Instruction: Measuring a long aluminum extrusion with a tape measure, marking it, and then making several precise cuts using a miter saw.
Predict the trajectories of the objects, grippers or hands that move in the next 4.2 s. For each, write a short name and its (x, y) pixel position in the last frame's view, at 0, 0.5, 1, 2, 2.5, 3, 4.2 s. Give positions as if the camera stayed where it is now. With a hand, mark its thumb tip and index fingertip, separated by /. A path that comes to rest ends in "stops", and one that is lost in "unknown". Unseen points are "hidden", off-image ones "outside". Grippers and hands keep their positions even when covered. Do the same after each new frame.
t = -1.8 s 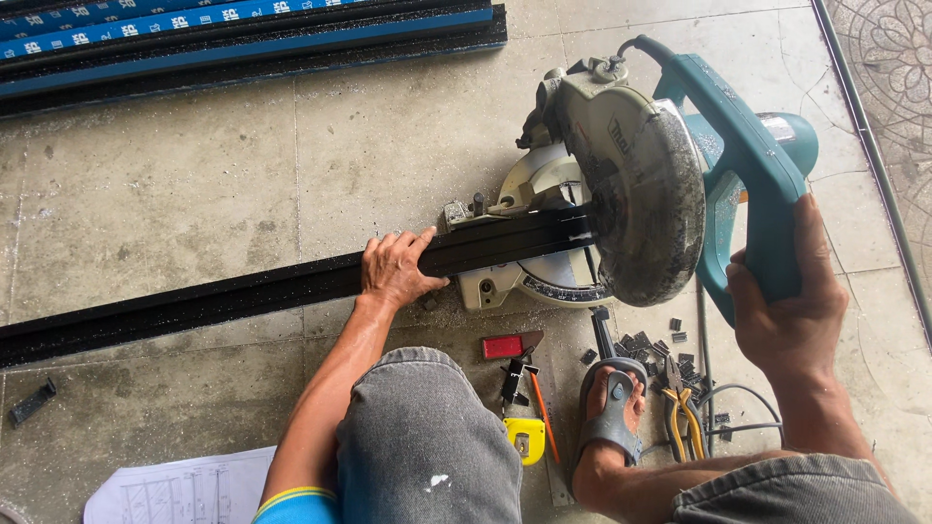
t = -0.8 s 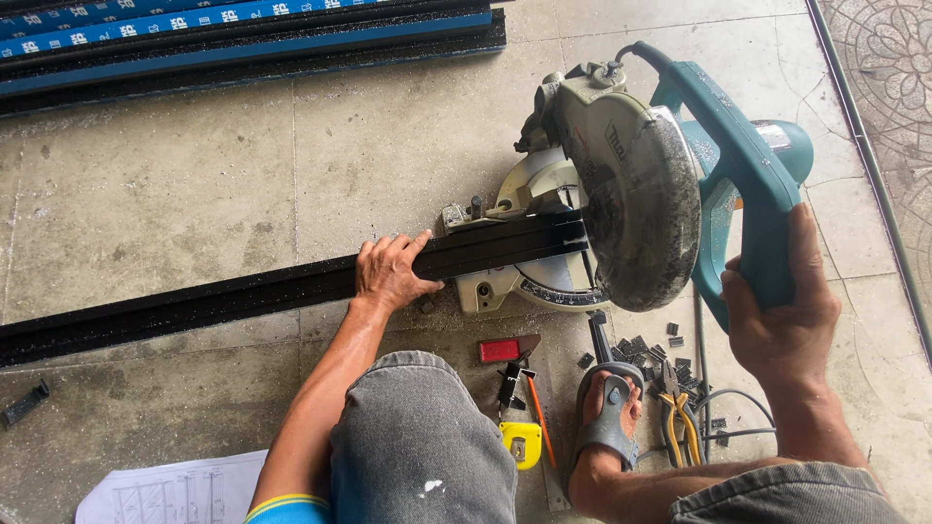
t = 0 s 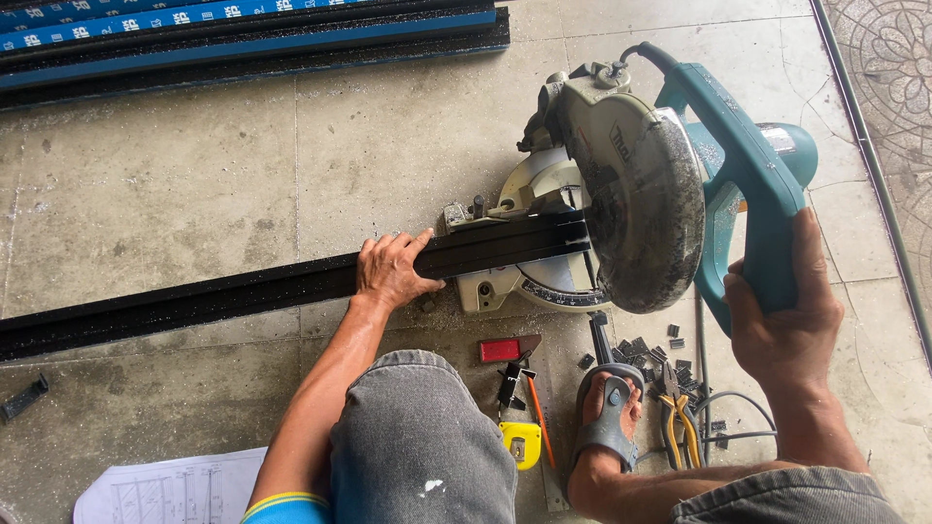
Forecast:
left hand: (444, 294)/(431, 238) (445, 294)/(430, 238) (446, 293)/(433, 239) (446, 292)/(434, 238) (449, 293)/(437, 238) (453, 293)/(439, 237) (463, 294)/(444, 232)

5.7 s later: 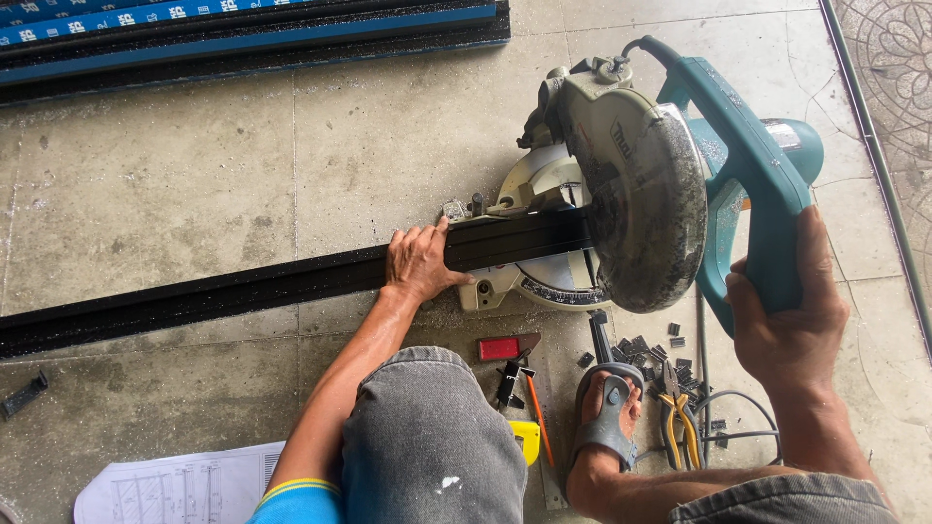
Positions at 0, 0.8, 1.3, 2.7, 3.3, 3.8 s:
long black aluminum extrusion: (299, 281) (279, 301) (277, 307) (306, 293) (338, 285) (334, 285)
teal and gray miter saw: (650, 198) (656, 158) stops
short black aluminum profile piece: (508, 383) (508, 383) (508, 383) (528, 279) stops
left hand: (473, 289)/(445, 224) (431, 315)/(400, 258) (404, 325)/(371, 269) (534, 304)/(527, 233) (526, 302)/(532, 233) (527, 300)/(531, 234)

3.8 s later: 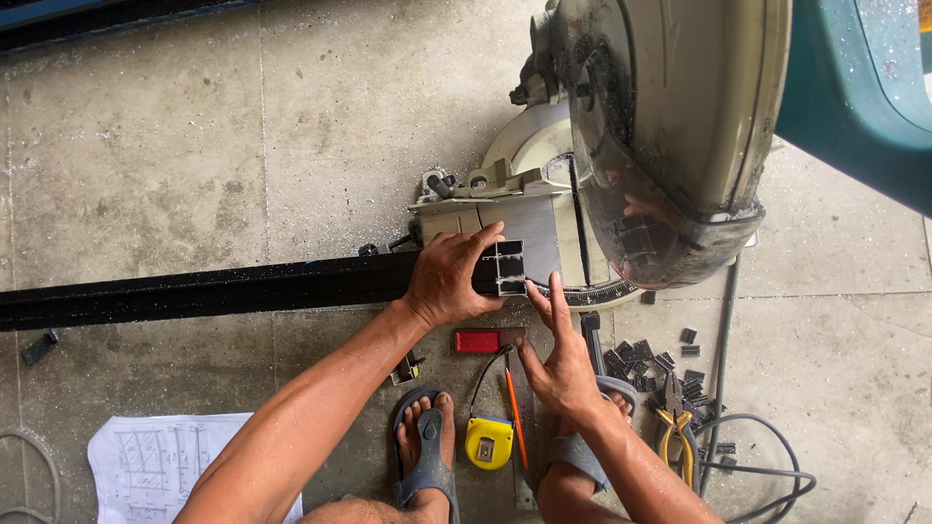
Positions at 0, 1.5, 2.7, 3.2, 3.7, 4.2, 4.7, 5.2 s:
long black aluminum extrusion: (262, 287) (280, 261) (257, 266) (253, 267) stops
teal and gray miter saw: (667, 146) (689, 63) (655, 177) stops
short black aluminum profile piece: (510, 268) (498, 384) stops
left hand: (500, 300)/(504, 228) (446, 283)/(411, 217) stops
right hand: (520, 349)/(558, 277) (901, 25)/outside (750, 347)/(931, 237) (746, 346)/(920, 247) (743, 350)/(916, 251) stops

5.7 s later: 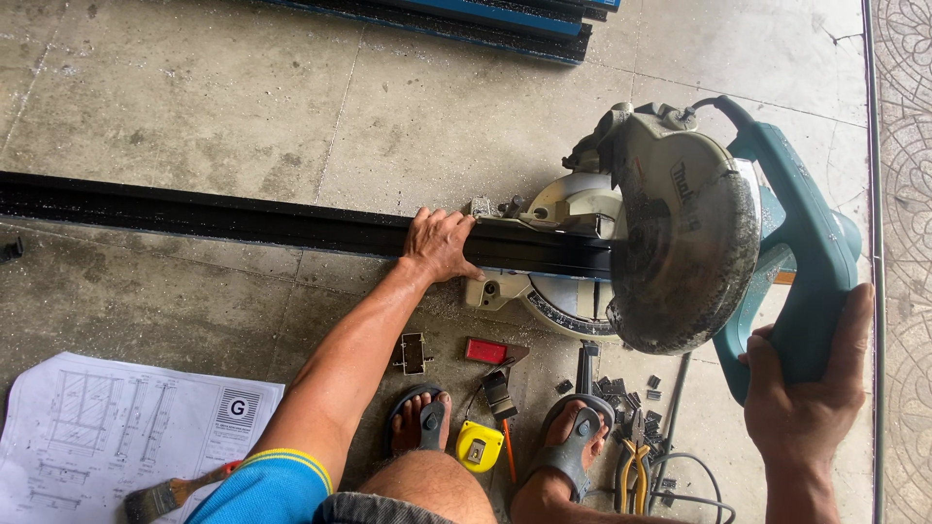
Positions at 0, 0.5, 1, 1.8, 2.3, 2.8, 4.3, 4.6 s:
teal and gray miter saw: (690, 239) (689, 242) (687, 243) (686, 243) (686, 243) (685, 243) hidden (711, 205)
left hand: (487, 290)/(469, 231) (486, 290)/(471, 230) (486, 290)/(470, 229) (487, 291)/(471, 228) (487, 290)/(472, 227) (487, 290)/(471, 229) (443, 295)/(421, 241) (430, 299)/(412, 233)
right hand: (761, 350)/(873, 297) (757, 354)/(868, 302) (753, 355)/(864, 304) (753, 353)/(860, 308) stops

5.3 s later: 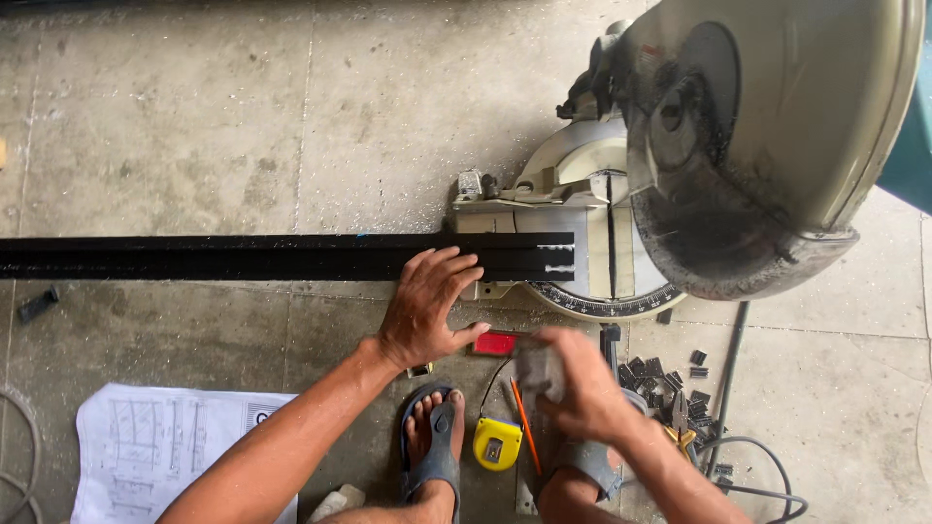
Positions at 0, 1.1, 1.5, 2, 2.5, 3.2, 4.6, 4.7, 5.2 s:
long black aluminum extrusion: (287, 258) (322, 244) (336, 245) (346, 244) (347, 241) (345, 246) (298, 246) stops
teal and gray miter saw: (735, 153) (735, 153) (735, 153) (735, 153) (735, 153) (735, 153) (752, 109) (748, 119) (724, 191)
short black aluminum profile piece: (536, 367) (560, 255) (557, 253) (559, 254) (560, 254) (564, 257) (508, 386) stops
left hand: (488, 330)/(482, 277) (560, 284)/(569, 215) (567, 283)/(573, 222) (568, 283)/(574, 225) (570, 283)/(577, 225) (573, 285)/(579, 227) (473, 290)/(448, 206) (487, 285)/(458, 200) (489, 281)/(456, 211)
right hand: (544, 398)/(535, 338) (566, 288)/(579, 219) (587, 315)/(614, 262) (573, 328)/(596, 282) (575, 330)/(592, 294) (574, 331)/(590, 305) outside outside (879, 317)/outside

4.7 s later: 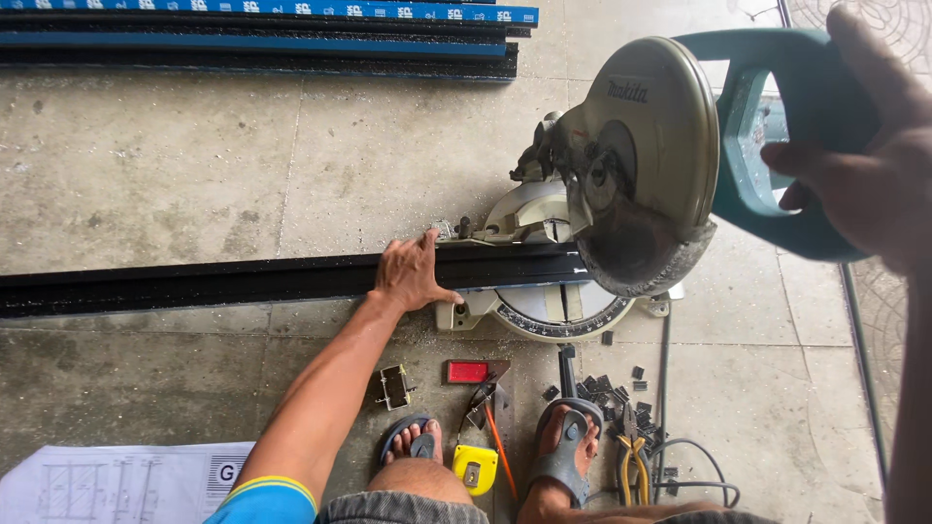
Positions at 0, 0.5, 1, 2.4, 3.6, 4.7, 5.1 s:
teal and gray miter saw: (648, 170) (643, 214) (640, 230) stops
right hand: (765, 162)/(844, 21) (737, 275)/(815, 173) (713, 313)/(797, 237) (710, 321)/(787, 247) stops

